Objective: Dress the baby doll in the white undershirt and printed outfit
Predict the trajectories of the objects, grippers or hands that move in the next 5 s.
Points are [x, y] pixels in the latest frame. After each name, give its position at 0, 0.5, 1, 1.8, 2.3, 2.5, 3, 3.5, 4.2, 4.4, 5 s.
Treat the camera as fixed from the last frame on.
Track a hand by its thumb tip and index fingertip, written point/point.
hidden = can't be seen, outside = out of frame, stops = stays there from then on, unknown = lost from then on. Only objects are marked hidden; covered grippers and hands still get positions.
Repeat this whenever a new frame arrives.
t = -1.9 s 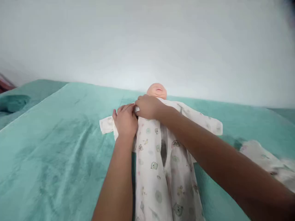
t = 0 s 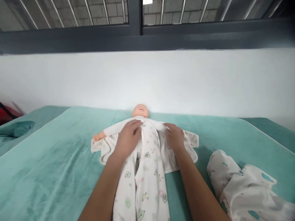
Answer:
baby doll with white cloth body: [142, 128] [139, 128] [133, 128] [143, 131] stops
baby pants with green bear print: [143, 169] [143, 169] [143, 169] [137, 172] [137, 175] [137, 174] [137, 177] [139, 202] [136, 215] [137, 218] outside
baby shirt with pale green print: [167, 150] [168, 148] [163, 144] [166, 153] stops
left hand: [138, 127]/[142, 124] [160, 128]/[160, 126] [153, 120]/[153, 119] [133, 127]/[130, 123] [134, 128]/[130, 132] [132, 127]/[127, 136] [133, 126]/[125, 138] [131, 175]/[128, 160] [118, 191]/[125, 177] [119, 192]/[123, 182] [117, 191]/[120, 184]
right hand: [168, 131]/[164, 125] [172, 130]/[166, 122] [186, 129]/[189, 123] [144, 135]/[147, 126] [143, 135]/[146, 132] [143, 134]/[149, 133] [147, 130]/[155, 137] [147, 162]/[153, 152] [145, 190]/[154, 178] [149, 188]/[157, 186] [147, 209]/[158, 205]

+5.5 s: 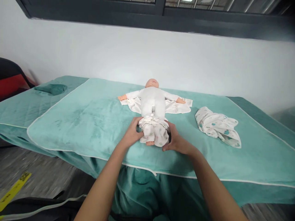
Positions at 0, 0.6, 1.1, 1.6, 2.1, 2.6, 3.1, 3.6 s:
baby pants with green bear print: [154, 130] [155, 133] [156, 133] [157, 136] [166, 158] [169, 172] [184, 172] [176, 171]
left hand: [143, 132]/[145, 120] [152, 150]/[149, 127] [155, 144]/[148, 130] [151, 144]/[148, 133] [156, 159]/[155, 141] [155, 187]/[156, 171] [181, 143]/[161, 133] [155, 126]/[124, 139]
right hand: [161, 148]/[164, 121] [160, 145]/[165, 126] [162, 143]/[166, 130] [165, 143]/[166, 133] [175, 160]/[168, 151] [194, 180]/[179, 165] [194, 140]/[200, 128] [218, 154]/[215, 139]

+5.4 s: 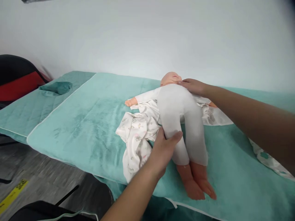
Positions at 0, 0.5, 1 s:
baby doll with white cloth body: [179, 107] [136, 89] [121, 92]
left hand: [180, 131]/[175, 125] [123, 101]/[128, 98] [98, 113]/[97, 111]
right hand: [178, 83]/[182, 85] [138, 71]/[142, 75] [156, 82]/[161, 89]

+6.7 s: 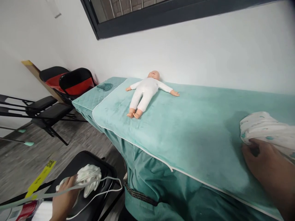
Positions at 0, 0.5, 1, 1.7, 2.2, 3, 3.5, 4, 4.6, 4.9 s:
baby pants with green bear print: [87, 178] [91, 174] hidden hidden hidden hidden hidden hidden hidden hidden
white baby shirt with teal print: [260, 128] [265, 130] [250, 113] [202, 115] [199, 119] [207, 126] [195, 110] [188, 127] [205, 130] [202, 124]
white baby pants with teal print: [283, 138] outside outside [229, 120] outside outside outside outside outside outside
right hand: [244, 145]/[246, 146] [243, 142]/[246, 141] [236, 122]/[239, 128] [233, 130]/[229, 125] outside [220, 111]/[220, 89] [232, 90]/[234, 86] [270, 145]/[267, 137] [210, 116]/[204, 109] [254, 112]/[244, 103]

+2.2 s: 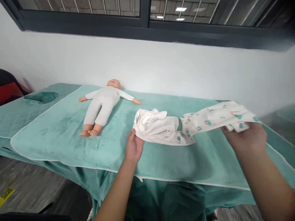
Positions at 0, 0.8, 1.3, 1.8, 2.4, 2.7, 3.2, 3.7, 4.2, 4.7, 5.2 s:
white baby shirt with teal print: [157, 128] [159, 139] [149, 125] [145, 143] [158, 144] [157, 135] [166, 140] [158, 137] [156, 127] stops
white baby pants with teal print: [221, 118] [240, 143] [240, 143] [229, 139] [231, 141] stops
left hand: [136, 128]/[139, 125] [153, 122]/[156, 119] [120, 124]/[128, 116] [125, 119]/[128, 115] [148, 118]/[149, 116] [120, 123]/[124, 117] [132, 109]/[126, 108] [151, 128]/[151, 125] [146, 112]/[144, 106] [150, 113]/[145, 109] [151, 114]/[145, 109]
right hand: [232, 116]/[214, 115] [166, 124]/[163, 105] [169, 107]/[170, 103] [201, 136]/[199, 131] [161, 129]/[156, 122] [187, 119]/[181, 112] [200, 115]/[194, 110] [161, 128]/[160, 124] [165, 118]/[164, 108] [155, 113]/[161, 108] [154, 114]/[154, 111]

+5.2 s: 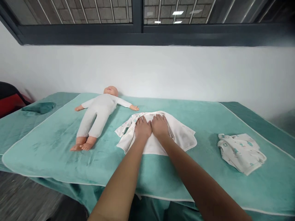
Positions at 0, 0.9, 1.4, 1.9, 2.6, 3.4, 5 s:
right hand: [153, 121]/[154, 118] [150, 127]/[152, 120] [150, 130]/[152, 123] unknown

